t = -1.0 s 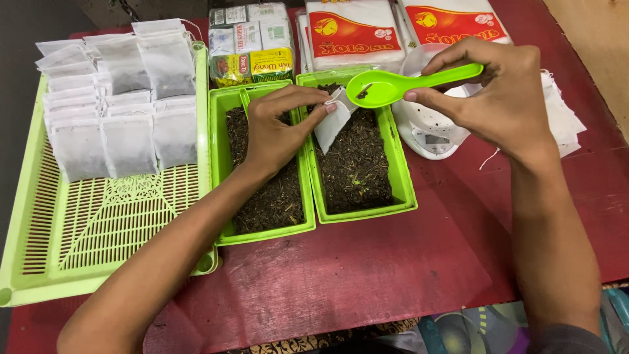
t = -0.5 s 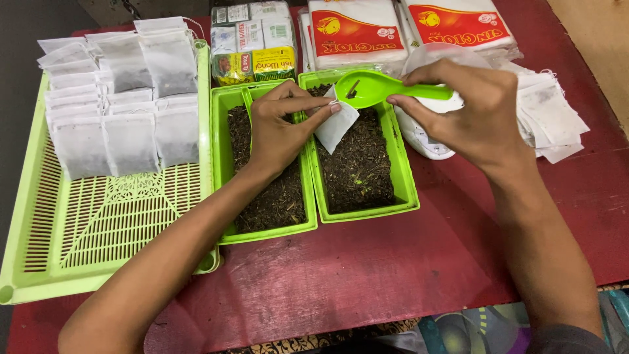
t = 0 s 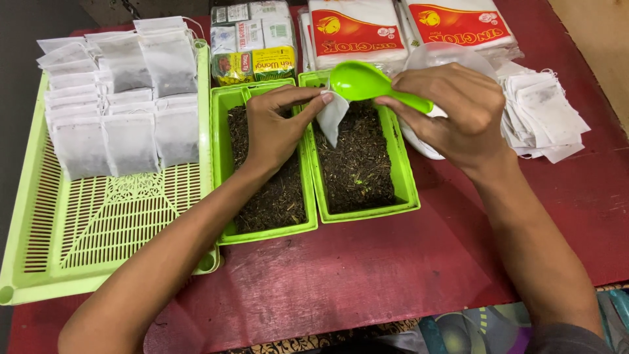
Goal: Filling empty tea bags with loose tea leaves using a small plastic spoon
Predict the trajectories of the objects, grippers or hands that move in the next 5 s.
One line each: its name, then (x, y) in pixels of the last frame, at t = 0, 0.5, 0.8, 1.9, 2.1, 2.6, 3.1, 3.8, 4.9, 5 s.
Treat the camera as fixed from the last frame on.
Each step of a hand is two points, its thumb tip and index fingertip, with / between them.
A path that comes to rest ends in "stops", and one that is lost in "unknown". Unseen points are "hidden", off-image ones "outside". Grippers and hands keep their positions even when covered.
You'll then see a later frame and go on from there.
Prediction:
small green plastic spoon: (379, 88) (400, 91) (391, 128) (383, 124) (386, 121) (393, 115) (394, 113) (410, 81) (388, 104) (386, 103)
white paper tea bag: (331, 116) (329, 93) (329, 93) (331, 98) (331, 99) (331, 100) (331, 100) (334, 105) (335, 124) (335, 123)
left hand: (329, 98)/(327, 89) (310, 84)/(313, 74) (313, 85)/(315, 74) (314, 84)/(316, 78) (315, 85)/(317, 79) (317, 89)/(318, 84) (317, 89)/(318, 83) (325, 96)/(322, 88) (345, 118)/(342, 109) (344, 116)/(341, 107)
right hand: (376, 98)/(396, 89) (397, 99)/(417, 86) (392, 133)/(404, 115) (389, 125)/(392, 107) (391, 123)/(396, 104) (397, 119)/(409, 103) (399, 115)/(407, 101) (412, 83)/(431, 65) (388, 114)/(400, 90) (387, 115)/(395, 94)

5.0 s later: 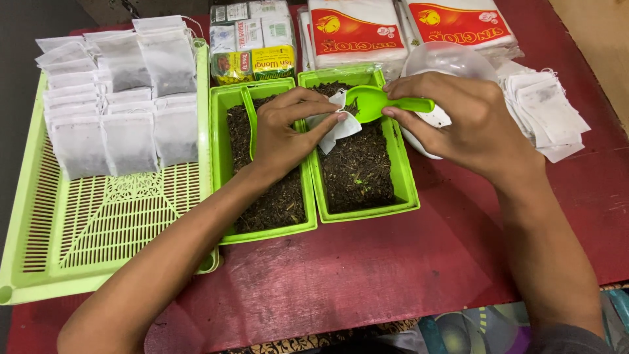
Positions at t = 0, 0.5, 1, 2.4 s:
small green plastic spoon: (385, 102) (396, 74) (375, 108) (381, 83)
white paper tea bag: (334, 123) (328, 103) (318, 96) (337, 74)
left hand: (344, 116)/(341, 107) (320, 92)/(318, 81) (296, 77)/(305, 70) (336, 111)/(333, 97)
right hand: (387, 115)/(394, 94) (403, 81)/(402, 79) (374, 106)/(370, 70) (350, 108)/(340, 83)

